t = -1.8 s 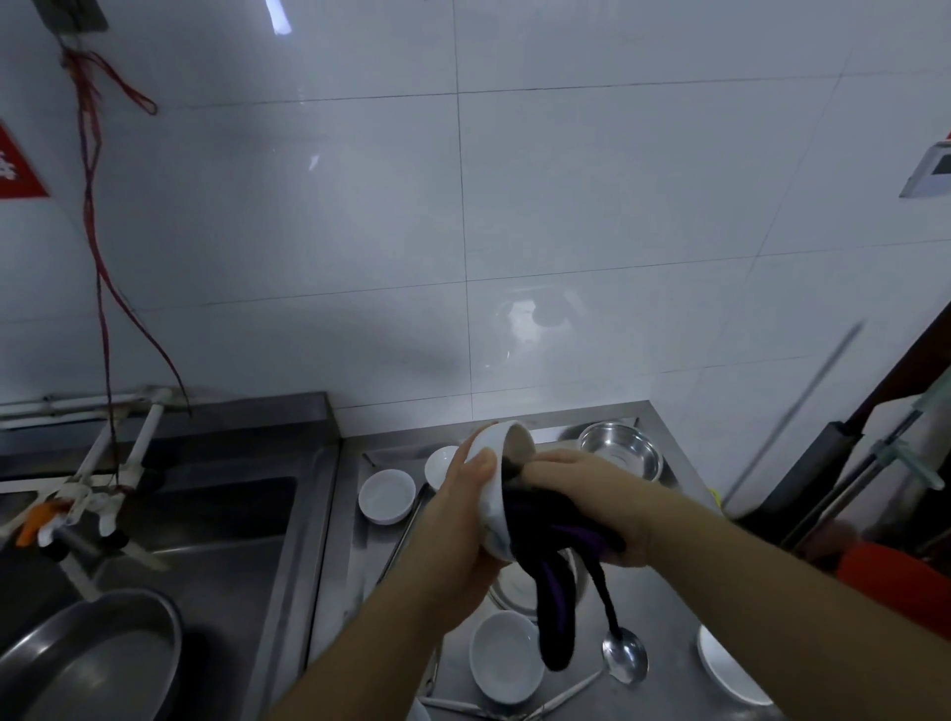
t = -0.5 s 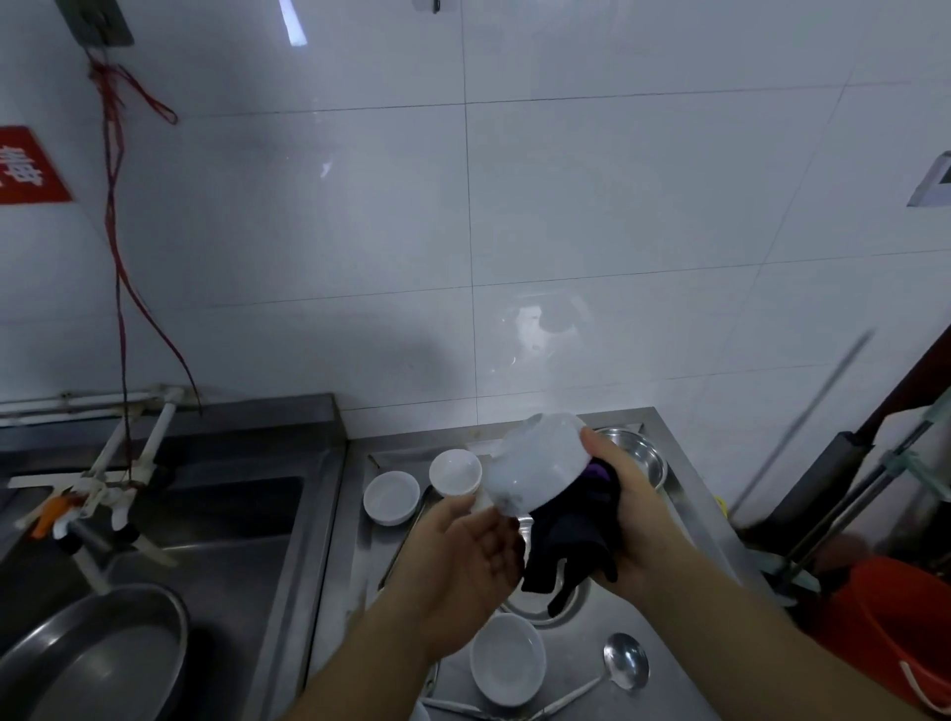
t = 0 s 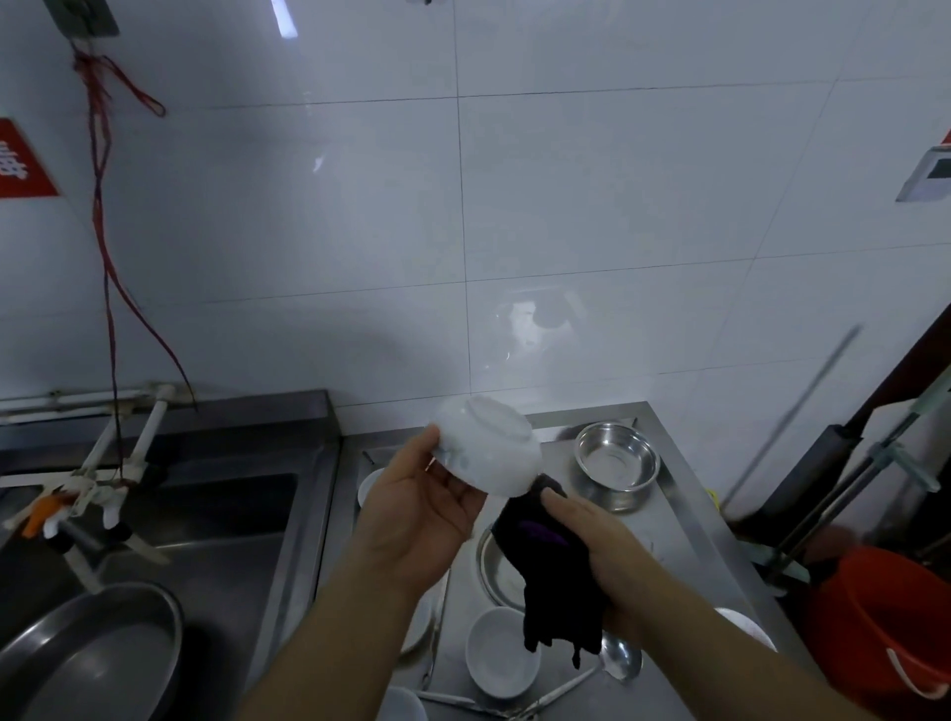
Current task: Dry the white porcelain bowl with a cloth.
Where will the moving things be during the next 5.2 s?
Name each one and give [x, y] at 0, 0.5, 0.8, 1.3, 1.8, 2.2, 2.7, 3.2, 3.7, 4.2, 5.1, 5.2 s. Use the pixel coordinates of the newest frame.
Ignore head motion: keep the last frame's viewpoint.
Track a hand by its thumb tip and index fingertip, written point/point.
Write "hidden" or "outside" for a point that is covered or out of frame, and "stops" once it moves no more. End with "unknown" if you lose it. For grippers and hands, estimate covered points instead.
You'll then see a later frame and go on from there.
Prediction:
dark cloth with purple patch: [554, 572] [530, 451] [536, 442] [590, 484] [596, 480] [589, 470] [593, 487] [612, 476] [646, 528] [728, 542] [702, 530] [699, 534]
white porcelain bowl: [487, 443] [503, 488] [525, 512] [545, 460] [555, 443] [543, 455] [558, 440] [550, 448] [593, 476] [659, 513] [658, 531] [655, 533]
left hand: [441, 435]/[468, 427] [494, 460]/[510, 456] [510, 486]/[530, 473] [531, 473]/[547, 433] [543, 464]/[558, 424] [525, 450]/[536, 420] [558, 505]/[570, 496] [554, 502]/[547, 501] [591, 515]/[594, 490] [618, 518]/[614, 504] [632, 547]/[633, 539] [632, 546]/[631, 539]
right hand: [534, 487]/[516, 499] [518, 447]/[513, 416] [522, 426]/[516, 418] [590, 398]/[539, 415] [585, 392]/[552, 418] [575, 384]/[542, 402] [577, 401]/[557, 416] [610, 412]/[594, 417] [627, 466]/[627, 463] [701, 518]/[706, 510] [691, 533]/[696, 530] [688, 535]/[691, 532]

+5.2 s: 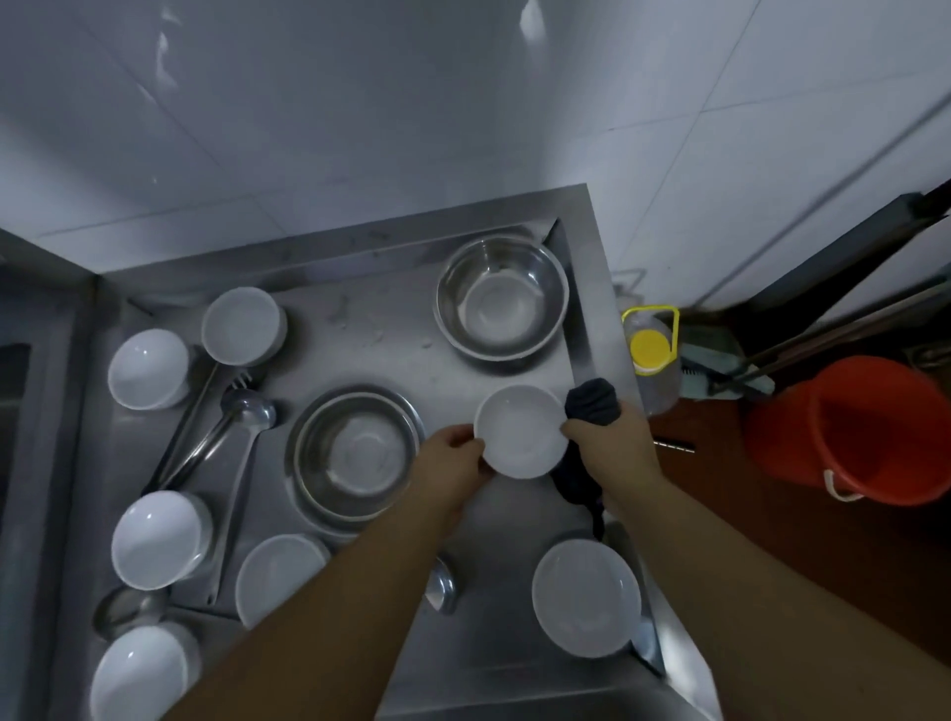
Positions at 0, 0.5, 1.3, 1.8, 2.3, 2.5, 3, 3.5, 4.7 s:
dark cloth with purple patch: [587, 434] [604, 451] [605, 567] [104, 685] outside outside outside hidden outside
white porcelain bowl: [585, 598] [585, 598] [519, 541] [181, 541] outside outside outside outside outside
left hand: [485, 448]/[488, 434] [482, 462]/[474, 455] [481, 571]/[478, 556] [119, 645]/[177, 555] outside outside outside unknown
right hand: [567, 437]/[577, 429] [579, 445]/[600, 439] [604, 525]/[607, 510] outside/[107, 582] outside outside outside unknown

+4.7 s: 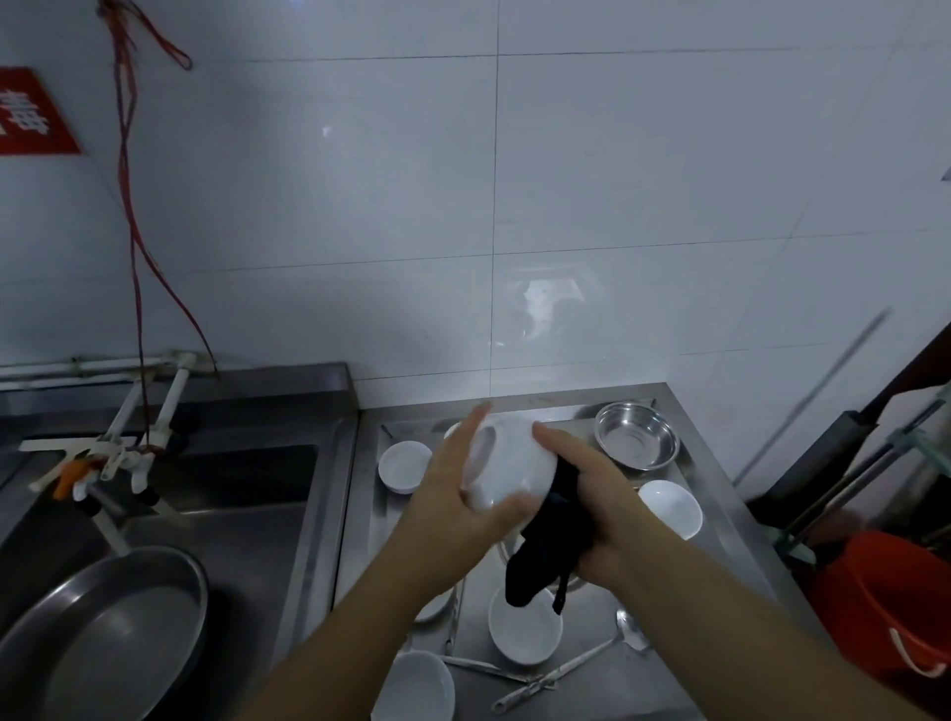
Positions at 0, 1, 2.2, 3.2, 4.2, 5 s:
dark cloth with purple patch: [553, 535] [548, 434] [583, 419] [594, 463] [631, 472] [715, 520]
white porcelain bowl: [508, 464] [506, 470] [537, 454] [552, 449] [565, 460] [661, 488]
left hand: [535, 488]/[492, 404] [509, 455]/[517, 445] [507, 428]/[536, 414] [551, 483]/[565, 439] [589, 512]/[585, 505] [625, 488]/[633, 489]
right hand: [523, 428]/[493, 453] [534, 449]/[542, 384] [583, 365]/[544, 383] [599, 394]/[562, 408] [590, 443]/[607, 441] [695, 487]/[692, 485]

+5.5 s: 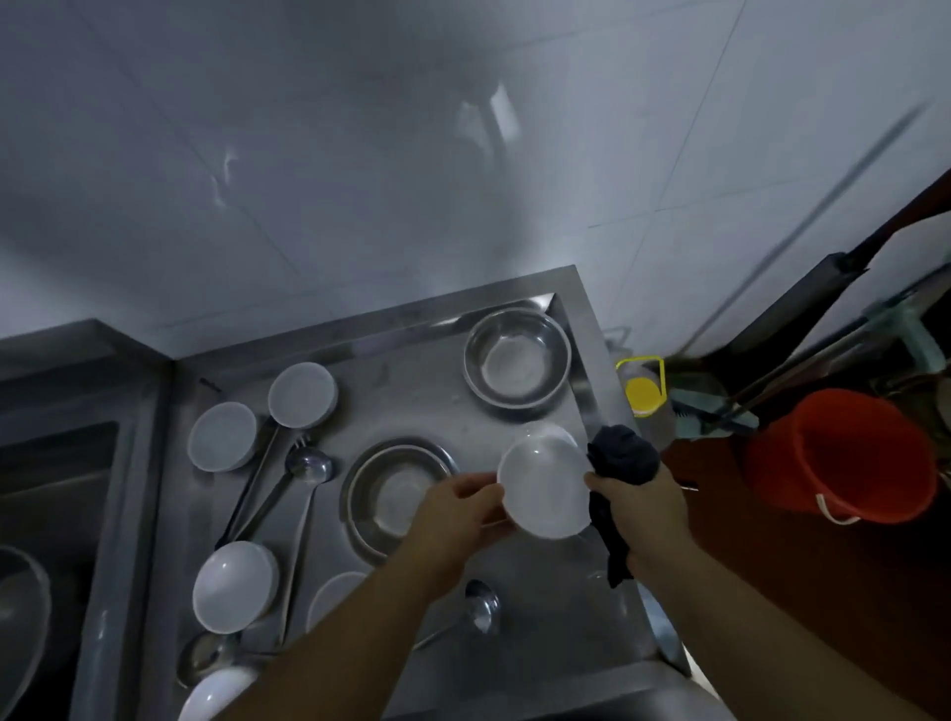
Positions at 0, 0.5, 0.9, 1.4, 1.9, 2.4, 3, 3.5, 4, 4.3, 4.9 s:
dark cloth with purple patch: [617, 473] [606, 449] [598, 446] [616, 469] [443, 586] [386, 665] [319, 616] [8, 604] outside outside outside
white porcelain bowl: [545, 485] [547, 459] [541, 457] stops
white porcelain bowl: [339, 604] [339, 604] [339, 604] [339, 604] [339, 604] [363, 612] [296, 582] [113, 549] [38, 633] [37, 629] outside
left hand: [503, 489]/[509, 481] [511, 467]/[515, 458] [501, 463]/[509, 454] [486, 500]/[486, 485] [331, 635]/[331, 607] [319, 637]/[321, 622] [239, 620]/[262, 603] outside/[86, 541] outside/[19, 586] outside/[9, 585] outside
right hand: [579, 477]/[602, 452] [587, 464]/[600, 458] [581, 456]/[598, 446] [600, 488]/[619, 476] [433, 602]/[441, 553] [375, 637]/[388, 640] [312, 580]/[331, 556] [7, 580]/outside outside [16, 648]/outside outside

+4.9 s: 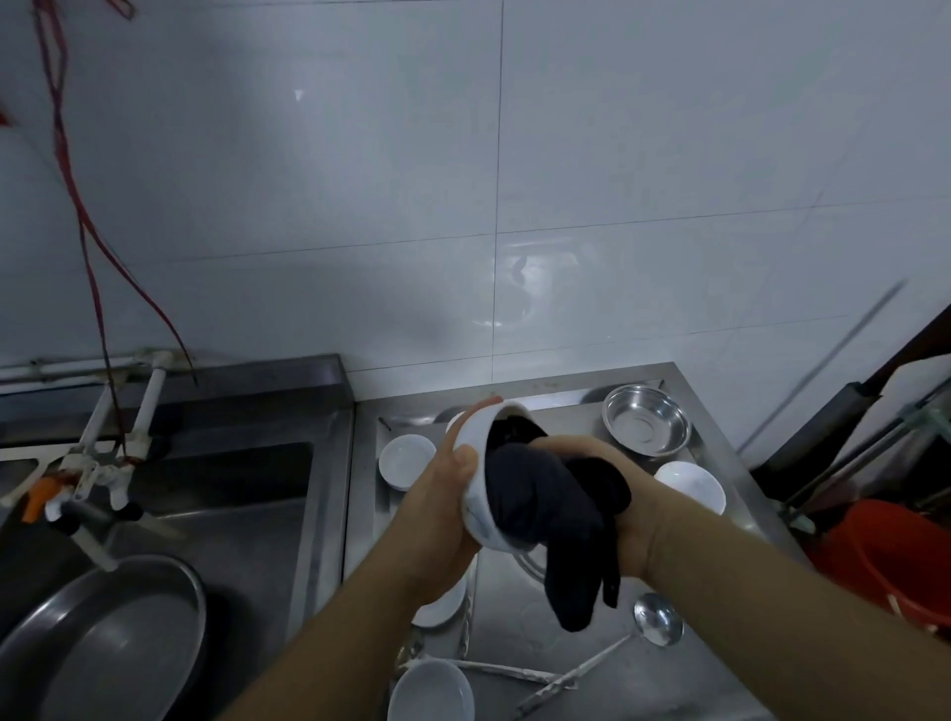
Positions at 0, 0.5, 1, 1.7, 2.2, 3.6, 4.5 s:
dark cloth with purple patch: [557, 513] [529, 446] [547, 493] [570, 496] [577, 489] [580, 437] [580, 479]
white porcelain bowl: [490, 476] [506, 471] [498, 466] [507, 465] [528, 430] [546, 456] [545, 442]
left hand: [495, 445]/[505, 433] [491, 427]/[498, 424] [490, 422]/[515, 428] [528, 471]/[502, 412] [487, 464]/[530, 484] [534, 462]/[547, 453] [524, 445]/[531, 416]
right hand: [513, 470]/[504, 492] [500, 457]/[503, 446] [505, 437]/[493, 445] [537, 391]/[501, 438] [570, 391]/[525, 408] [566, 381]/[537, 387] [566, 391]/[551, 408]

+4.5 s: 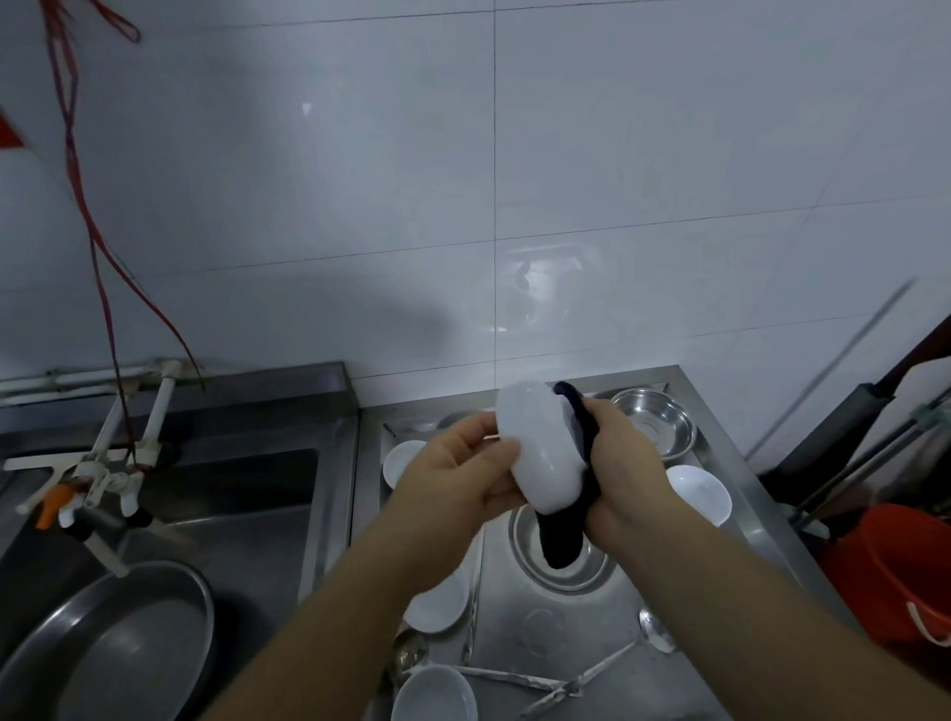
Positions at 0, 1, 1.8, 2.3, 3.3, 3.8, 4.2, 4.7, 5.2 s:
dark cloth with purple patch: [574, 483] [571, 508] [587, 547] [661, 554] [799, 489] [752, 467] [737, 472] [764, 473] [691, 514]
white porcelain bowl: [539, 446] [526, 448] [536, 457] [611, 471] [745, 495] [710, 483] [697, 487] stops
left hand: [516, 449]/[524, 420] [548, 498]/[535, 504] [556, 492]/[556, 481] [561, 473]/[575, 465] [708, 495]/[708, 484] [673, 488]/[676, 480] [661, 491]/[664, 482] [669, 489]/[656, 482] [617, 561]/[603, 544]
right hand: [559, 395]/[544, 412] [574, 427]/[552, 414] [556, 451]/[551, 458] [661, 435]/[627, 472] [776, 493]/[781, 457] [743, 476]/[743, 450] [730, 482]/[729, 460] [756, 479]/[756, 458] [691, 532]/[677, 502]

